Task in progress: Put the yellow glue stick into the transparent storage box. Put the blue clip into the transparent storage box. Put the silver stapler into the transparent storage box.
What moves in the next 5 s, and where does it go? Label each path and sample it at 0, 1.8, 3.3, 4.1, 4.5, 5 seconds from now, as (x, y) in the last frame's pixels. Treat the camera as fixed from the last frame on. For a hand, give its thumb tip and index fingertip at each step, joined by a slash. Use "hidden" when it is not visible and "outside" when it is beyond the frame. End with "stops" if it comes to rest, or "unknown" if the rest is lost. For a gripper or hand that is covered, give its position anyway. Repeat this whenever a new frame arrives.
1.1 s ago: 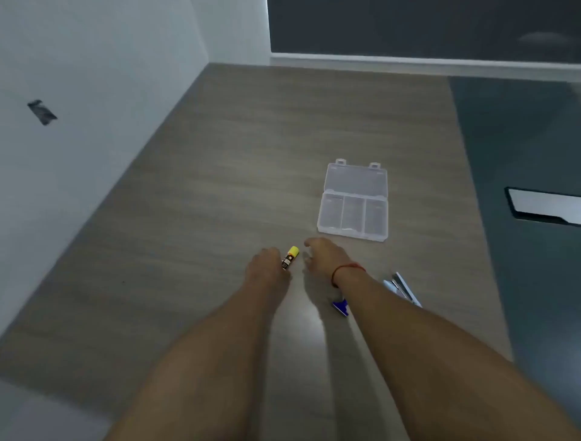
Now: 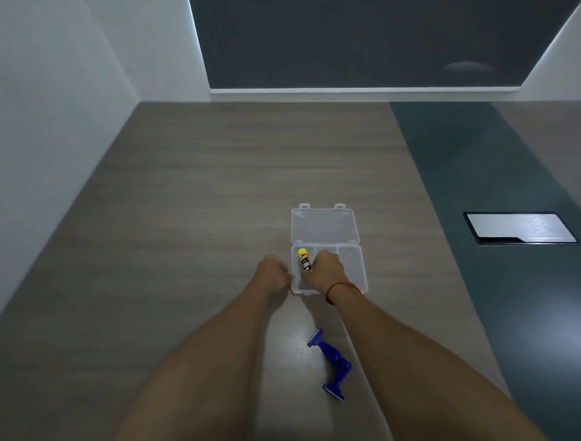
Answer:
yellow glue stick: (305, 260) (312, 272) stops
blue clip: (322, 346) (313, 347) (325, 260) stops
blue clip: (339, 379) (345, 359) (338, 269) (330, 275) stops
left hand: (291, 278)/(290, 277) (302, 342)/(305, 331) (328, 257)/(320, 257) (294, 264)/(292, 261) (351, 282)/(345, 277) (376, 330)/(373, 332)
right hand: (302, 270)/(314, 267) (343, 358)/(354, 349) (335, 266)/(342, 259) (331, 267)/(340, 264) (388, 309)/(392, 303) (390, 367)/(398, 349)

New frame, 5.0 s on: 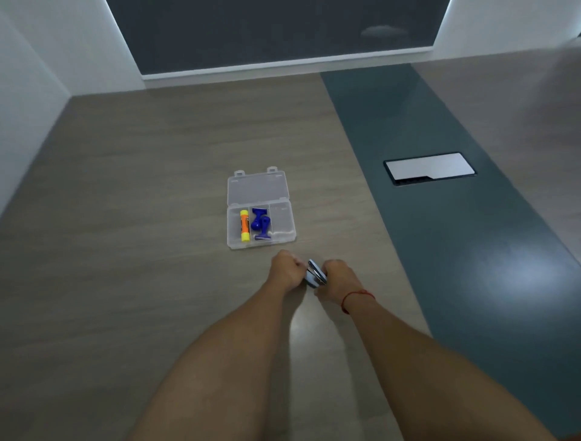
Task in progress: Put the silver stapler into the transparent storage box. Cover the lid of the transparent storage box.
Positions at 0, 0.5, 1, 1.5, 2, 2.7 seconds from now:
silver stapler: (315, 275) (279, 216) (279, 222) stops
transparent storage box with hinged lid: (260, 213) (260, 213) (262, 213) (260, 211) (262, 226) (261, 227)
left hand: (303, 265)/(303, 269) (228, 219)/(227, 218) (234, 200)/(233, 201) (208, 154)/(228, 178) (252, 222)/(231, 218) (251, 236)/(240, 241)
right hand: (315, 292)/(324, 278) (276, 224)/(285, 218) (273, 189)/(282, 193) (288, 150)/(281, 182) (278, 228)/(289, 218) (273, 229)/(288, 224)

